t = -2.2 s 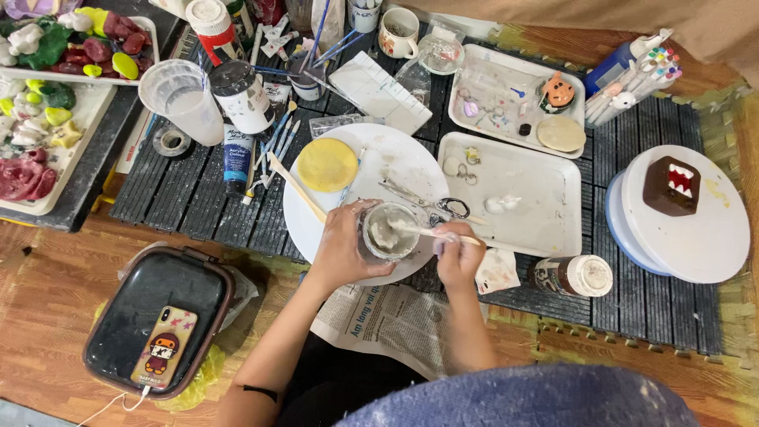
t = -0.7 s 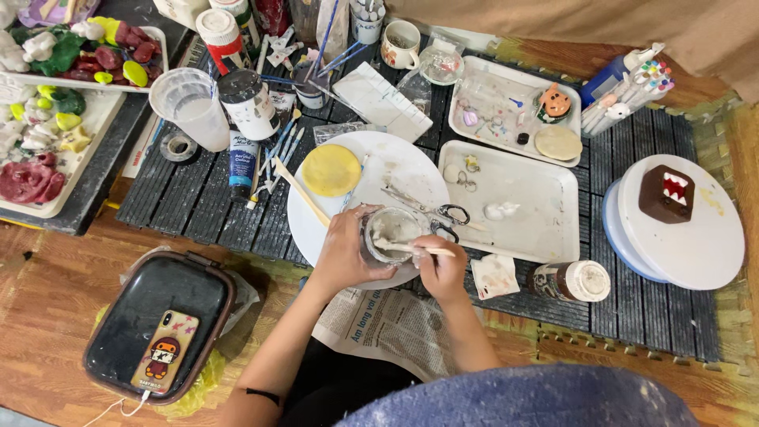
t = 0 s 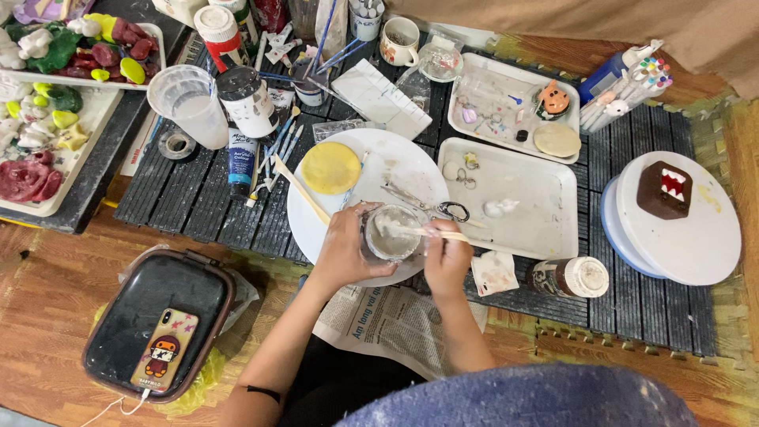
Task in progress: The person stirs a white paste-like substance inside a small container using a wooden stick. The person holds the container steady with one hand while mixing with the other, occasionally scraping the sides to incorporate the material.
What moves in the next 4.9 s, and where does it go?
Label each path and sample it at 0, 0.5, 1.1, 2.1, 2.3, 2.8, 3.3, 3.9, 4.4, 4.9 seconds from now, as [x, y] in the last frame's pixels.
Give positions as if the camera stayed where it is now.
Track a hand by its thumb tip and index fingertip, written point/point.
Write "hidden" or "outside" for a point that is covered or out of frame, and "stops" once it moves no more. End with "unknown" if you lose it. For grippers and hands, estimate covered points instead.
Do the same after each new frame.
wooden stirring stick: [436, 234] [422, 255] [413, 253] [412, 265] [425, 247] [407, 254] [410, 260] [413, 251] [441, 229] [416, 235]
right hand: [434, 229]/[430, 228] [424, 262]/[421, 259] [420, 261]/[412, 253] [416, 273]/[408, 266] [444, 259]/[437, 253] [413, 267]/[408, 257] [414, 269]/[409, 261] [416, 247]/[408, 248] [456, 222]/[446, 222] [427, 231]/[421, 228]

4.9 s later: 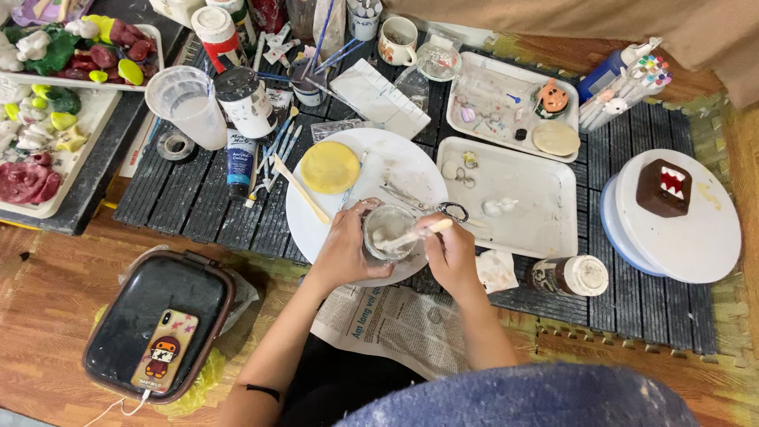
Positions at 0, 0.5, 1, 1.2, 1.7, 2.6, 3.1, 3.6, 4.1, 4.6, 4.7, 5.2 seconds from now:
wooden stirring stick: [416, 235] [418, 216] [415, 231] [422, 224] [429, 232] [452, 240] [424, 248] [427, 240] [429, 236] [424, 249] stops
right hand: [426, 230]/[421, 227] [432, 206]/[426, 204] [423, 229]/[414, 225] [430, 223]/[428, 220] [438, 219]/[430, 232] [467, 237]/[454, 237] [441, 244]/[432, 252] [432, 249]/[430, 243] [440, 228]/[430, 236] [436, 235]/[433, 250] [437, 235]/[433, 249] [456, 229]/[436, 239]

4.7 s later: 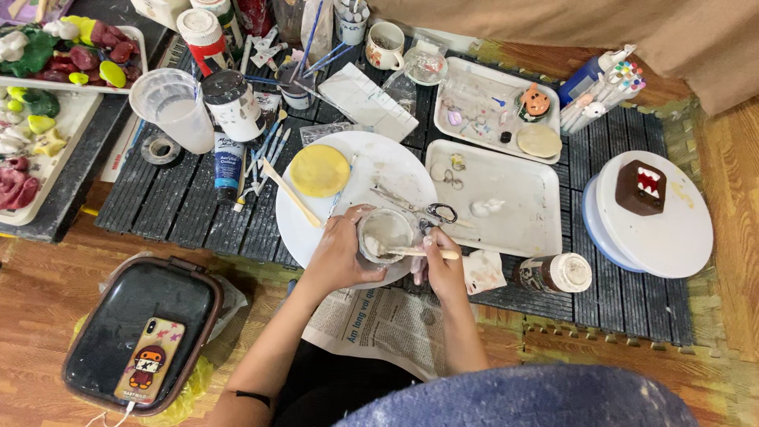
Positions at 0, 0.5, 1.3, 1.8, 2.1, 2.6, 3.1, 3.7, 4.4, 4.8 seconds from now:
wooden stirring stick: [416, 251] [417, 246] [425, 236] [431, 244] [411, 243] [427, 234] [400, 248] [408, 248] [409, 260] [442, 254]
left hand: [383, 270]/[369, 209] [386, 269]/[364, 205] [387, 262]/[356, 196] [387, 264]/[359, 197] [387, 267]/[361, 198] [387, 264]/[363, 199] [388, 263]/[366, 201] [386, 263]/[367, 202] [387, 268]/[371, 207] [387, 266]/[371, 208]
right hand: [429, 237]/[426, 251] [448, 231]/[428, 241] [448, 228]/[435, 231] [447, 238]/[437, 239] [423, 238]/[416, 237] [443, 231]/[437, 230] [420, 261]/[416, 256] [416, 249]/[416, 247] [421, 263]/[413, 256] [459, 258]/[452, 253]

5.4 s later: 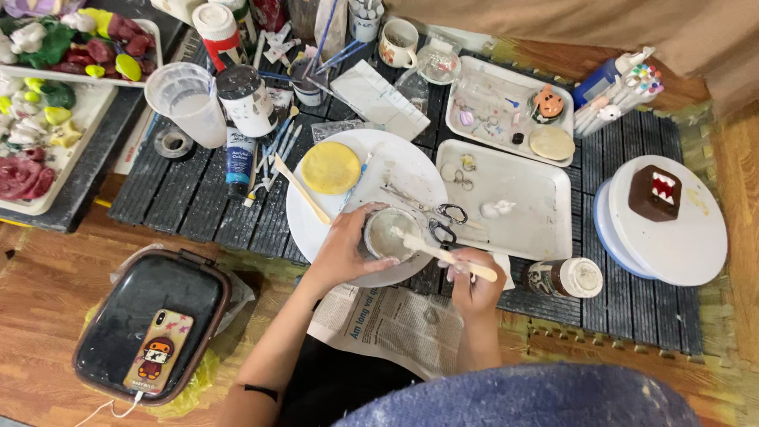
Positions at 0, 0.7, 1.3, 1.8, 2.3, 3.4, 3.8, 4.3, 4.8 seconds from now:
wooden stirring stick: [448, 256] [429, 212] [438, 244] [439, 231] [427, 244] [433, 258] [439, 260] [476, 246] [451, 228]
right hand: [461, 264]/[458, 256] [432, 201]/[436, 212] [438, 245]/[441, 242] [440, 223]/[440, 231] [440, 233]/[434, 254] [453, 271]/[453, 268] [461, 274]/[460, 272] [516, 255]/[509, 259] [499, 242]/[483, 239]

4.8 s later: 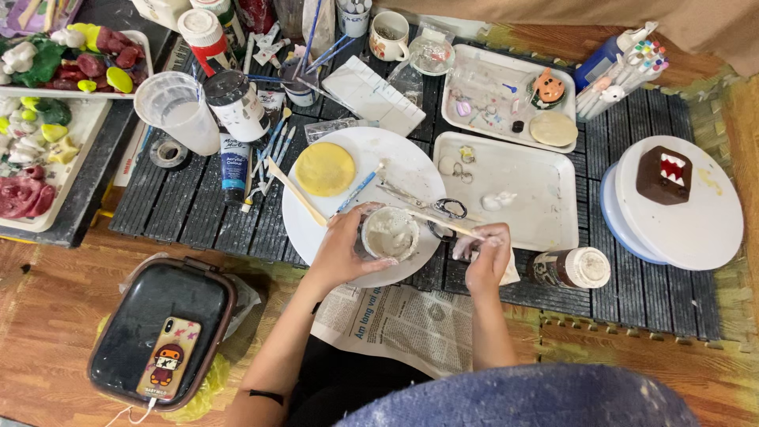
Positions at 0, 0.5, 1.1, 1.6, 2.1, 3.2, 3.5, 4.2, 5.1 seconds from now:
wooden stirring stick: [446, 224] [456, 253] [455, 246] [453, 267] [439, 238] [409, 239] [433, 233] [424, 233] [415, 234]
right hand: [495, 236]/[480, 233] [499, 279]/[489, 269] [501, 266]/[484, 258] [494, 297]/[479, 284] [478, 269]/[467, 259] [434, 242]/[427, 247] [469, 234]/[456, 238] [437, 233]/[437, 231] [445, 232]/[438, 235]

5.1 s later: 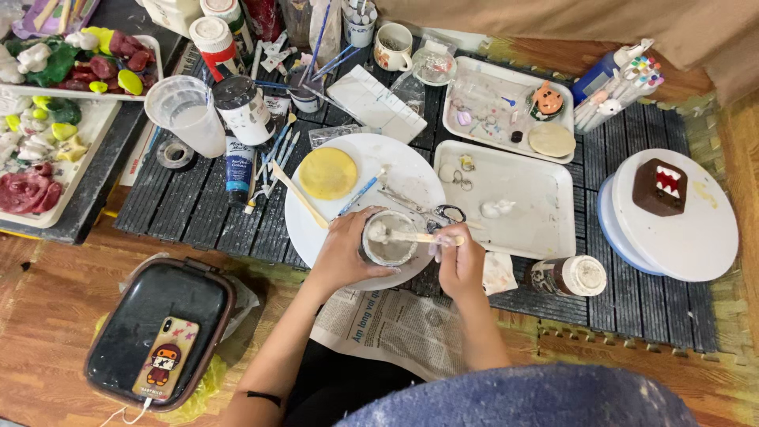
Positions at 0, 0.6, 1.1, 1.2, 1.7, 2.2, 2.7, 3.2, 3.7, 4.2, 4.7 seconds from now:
wooden stirring stick: [417, 237] [422, 237] [424, 243] [426, 239] [422, 232] [418, 244] [429, 241] [422, 229] [408, 253] [420, 257] [401, 241]
right hand: [448, 236]/[440, 238] [454, 235]/[448, 238] [458, 245]/[450, 243] [465, 248]/[457, 243] [444, 231]/[441, 231] [459, 228]/[444, 231] [472, 234]/[457, 236] [450, 218]/[438, 223] [431, 267]/[424, 264] [444, 271]/[433, 279] [400, 243]/[404, 249]

